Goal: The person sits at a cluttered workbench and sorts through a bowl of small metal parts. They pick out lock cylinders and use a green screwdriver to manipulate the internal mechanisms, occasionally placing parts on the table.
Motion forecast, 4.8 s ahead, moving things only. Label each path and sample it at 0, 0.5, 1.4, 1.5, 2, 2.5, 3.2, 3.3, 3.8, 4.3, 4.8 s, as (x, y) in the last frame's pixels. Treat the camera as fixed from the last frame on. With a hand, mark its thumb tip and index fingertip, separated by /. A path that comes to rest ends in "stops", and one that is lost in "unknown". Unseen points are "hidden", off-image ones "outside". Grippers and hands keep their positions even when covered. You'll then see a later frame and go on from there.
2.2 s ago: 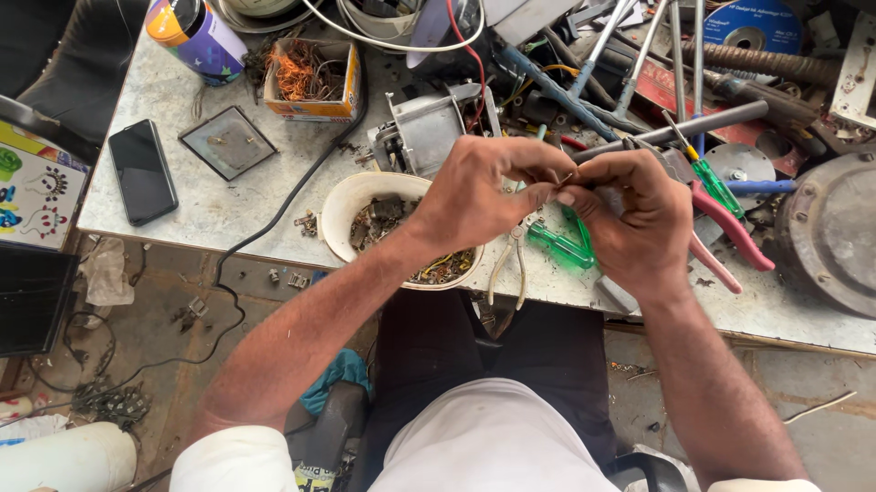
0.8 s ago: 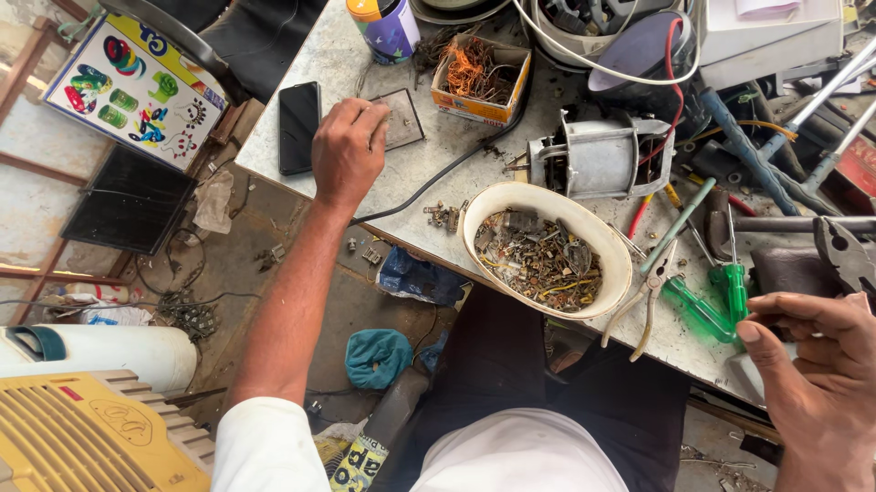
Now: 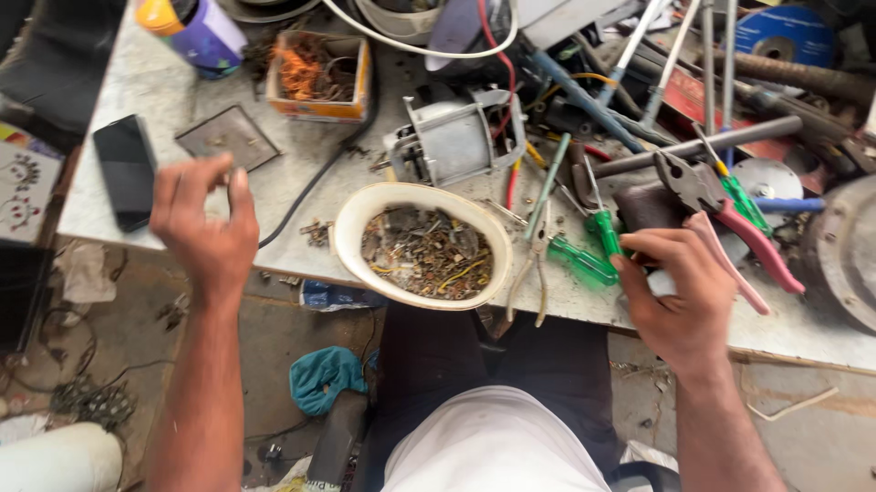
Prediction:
small long-nose pliers with pale handles: (531, 267) (531, 267) (573, 251) (580, 245) (643, 245) (633, 264) (549, 232) (540, 241) (519, 252) (527, 265) (527, 265)
green-handled screwdriver: (602, 221) (602, 221) (602, 221) (602, 221) (602, 221) (602, 221) (602, 221) (602, 221) (602, 221) (575, 237) (585, 224)
small brass lock part: hidden hidden hidden hidden hidden hidden (445, 230) (444, 230) (436, 236) (427, 241) (451, 239)
left hand: (237, 177)/(230, 168) (360, 310)/(352, 308) (398, 326)/(391, 321) (393, 325)/(386, 321) (408, 259)/(406, 248) (438, 252)/(442, 251) (446, 235)/(449, 224) (445, 232)/(454, 216) (423, 249)/(419, 234) (421, 257)/(427, 239) (445, 243)/(454, 234)
right hand: (617, 257)/(628, 245) (513, 324)/(532, 274) (558, 298)/(565, 265) (576, 293)/(576, 262) (650, 304)/(676, 237) (624, 301)/(643, 279) (559, 277)/(554, 249) (557, 272)/(559, 247) (535, 273)/(539, 254) (582, 271)/(589, 255) (593, 241)/(590, 225)

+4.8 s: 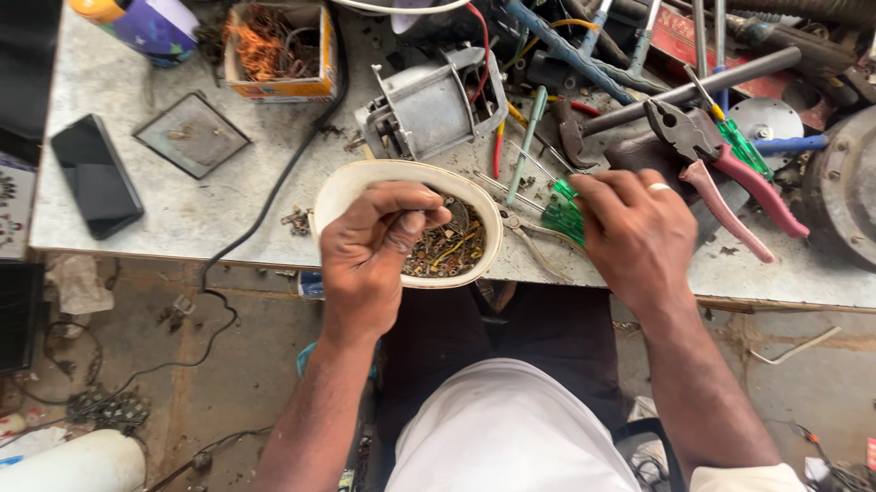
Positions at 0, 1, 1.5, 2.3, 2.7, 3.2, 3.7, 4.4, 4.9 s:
green-handled screwdriver: (575, 183) (525, 261) (519, 262) (518, 260) (527, 256) (529, 252) (528, 253) stops
small brass lock part: (428, 213) (423, 203) (426, 210) (433, 218) (435, 220) (442, 222) (435, 217) (445, 226) (443, 227)
left hand: (422, 218)/(431, 207) (422, 207)/(420, 190) (431, 216)/(429, 200) (436, 222)/(434, 210) (438, 222)/(435, 213) (442, 221)/(438, 213) (440, 219)/(442, 210) (451, 227)/(451, 219) (448, 227)/(448, 216)
right hand: (584, 201)/(580, 184) (535, 267)/(533, 248) (527, 264)/(526, 252) (542, 262)/(523, 241) (555, 254)/(529, 241) (543, 258)/(538, 231) (556, 267)/(532, 241) (531, 261)/(535, 237) (531, 263)/(533, 236)

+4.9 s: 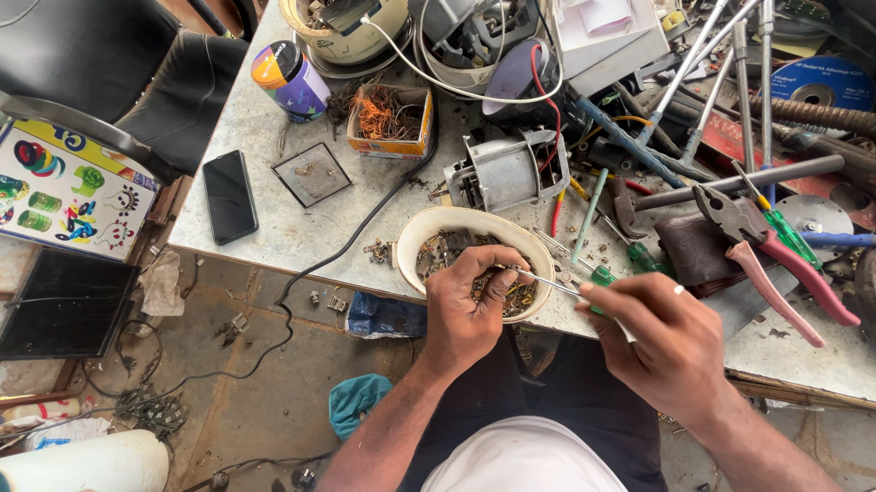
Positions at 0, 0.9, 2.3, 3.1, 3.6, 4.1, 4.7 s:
green-handled screwdriver: (591, 301) (598, 295) (603, 296) (672, 289) (681, 285) (678, 282) (628, 291)
small brass lock part: (512, 269) (514, 268) (526, 273) (607, 252) (606, 248) (602, 246) (576, 227)
left hand: (516, 270)/(517, 261) (519, 270)/(521, 260) (530, 273)/(531, 261) (606, 254)/(611, 239) (608, 250)/(614, 235) (604, 249)/(610, 234) (590, 236)/(588, 217)
right hand: (586, 310)/(591, 284) (587, 307)/(596, 288) (600, 313)/(600, 295) (668, 288)/(658, 280) (668, 297)/(678, 276) (677, 268)/(683, 259) (611, 291)/(610, 268)

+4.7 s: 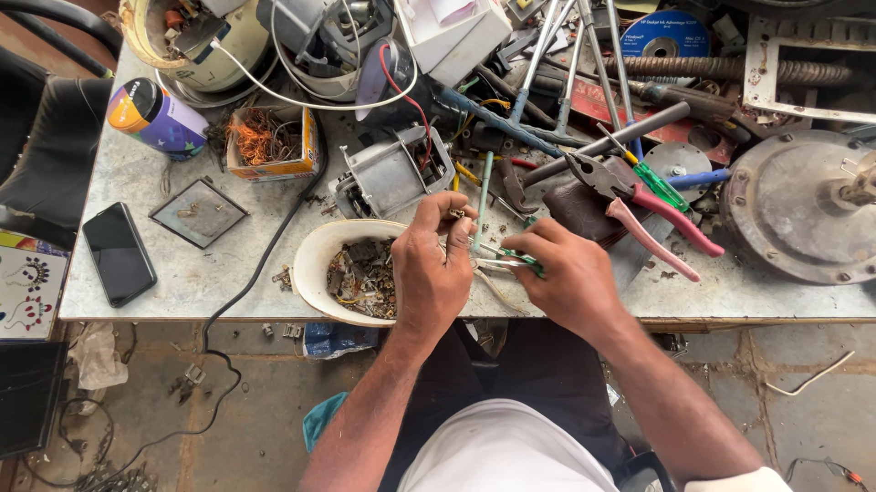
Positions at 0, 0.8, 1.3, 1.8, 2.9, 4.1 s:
green-handled screwdriver: (528, 264) (560, 250) (584, 256) (582, 249) (565, 236) (611, 291)
small brass lock part: (456, 215) (465, 215) (468, 220) (504, 230) (520, 222) hidden
left hand: (470, 220)/(465, 203) (467, 219)/(467, 203) (469, 224)/(475, 203) (509, 238)/(511, 224) (516, 221)/(520, 225) (254, 295)/(247, 293)
right hand: (514, 267)/(508, 245) (535, 246)/(530, 229) (541, 254)/(541, 240) (530, 244)/(539, 228) (542, 235)/(526, 218) (558, 277)/(569, 262)

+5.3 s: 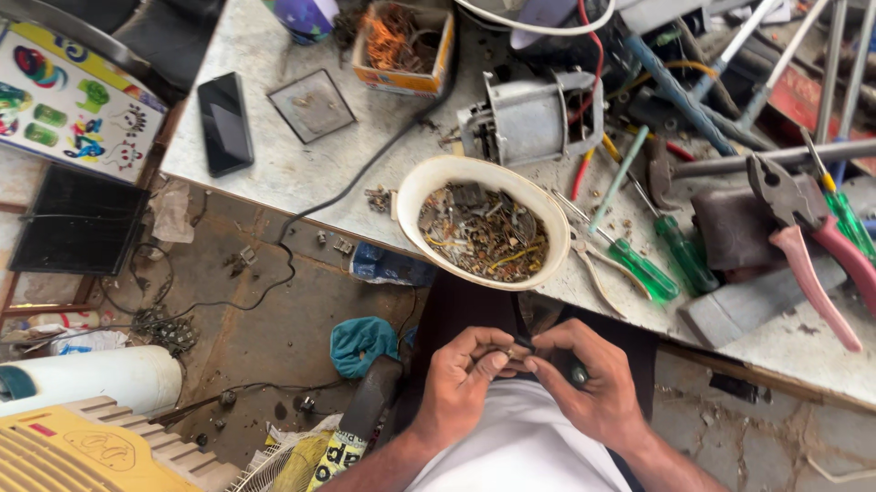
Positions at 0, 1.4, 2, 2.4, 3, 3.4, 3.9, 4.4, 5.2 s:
green-handled screwdriver: (576, 372) (585, 375) (581, 373) (576, 375) (579, 380) (580, 377) (546, 399) (556, 392) (557, 381)
small brass lock part: (515, 354) (531, 355) (531, 356) (529, 354) (530, 357) (529, 362) (490, 344) (299, 174) (291, 125)
left hand: (501, 352)/(510, 342) (520, 366)/(523, 351) (525, 368)/(522, 355) (525, 365)/(516, 361) (523, 367)/(511, 363) (521, 366)/(509, 350) (485, 356)/(487, 343) (309, 180)/(297, 172) (297, 119)/(293, 116)
right hand: (530, 362)/(538, 344) (538, 364)/(541, 349) (532, 366)/(540, 347) (530, 364)/(536, 347) (537, 356)/(536, 349) (531, 367)/(535, 357) (509, 370)/(501, 350) (517, 371)/(513, 357) (518, 369)/(519, 353)

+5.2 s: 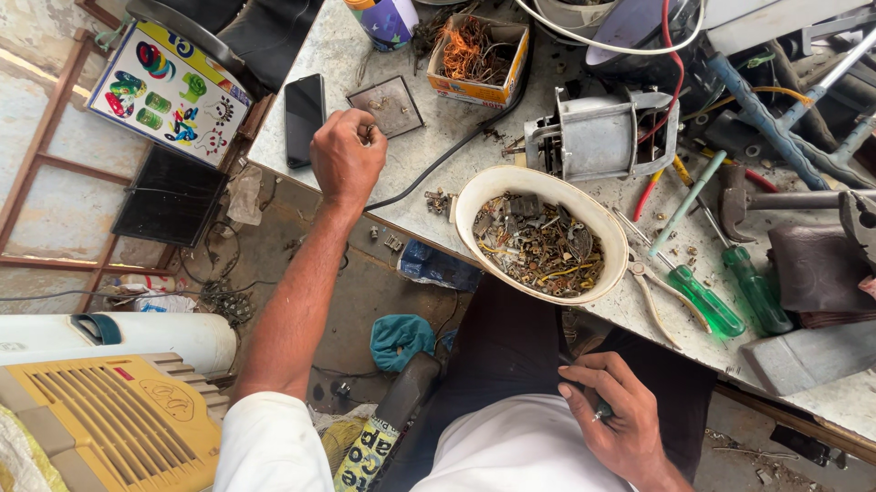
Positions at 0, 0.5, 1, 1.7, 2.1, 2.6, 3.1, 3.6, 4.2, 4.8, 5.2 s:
green-handled screwdriver: (602, 409) (601, 405) (604, 407) (614, 418) (646, 403) (647, 403) (651, 375) (618, 363) (594, 376) (594, 378) (589, 383)
small brass lock part: (367, 133) (370, 124) (374, 124) (428, 237) (559, 347) (582, 362) (589, 359) (583, 340) (577, 331) (579, 336) (580, 339)
left hand: (373, 128)/(369, 125) (376, 124)/(371, 113) (381, 128)/(372, 116) (422, 241)/(421, 223) (545, 355)/(545, 342) (578, 371)/(584, 353) (584, 370)/(585, 354) (575, 347)/(577, 344) (565, 342)/(566, 342) (572, 350)/(569, 345) (569, 353)/(570, 351)
right hand: (562, 391)/(565, 375) (563, 389)/(565, 373) (564, 391)/(567, 373) (567, 396)/(571, 375) (589, 372)/(595, 351) (587, 368)/(595, 353) (594, 366)/(593, 357) (607, 374)/(600, 353) (581, 376)/(575, 361) (579, 377)/(575, 361) (596, 387)/(572, 377)

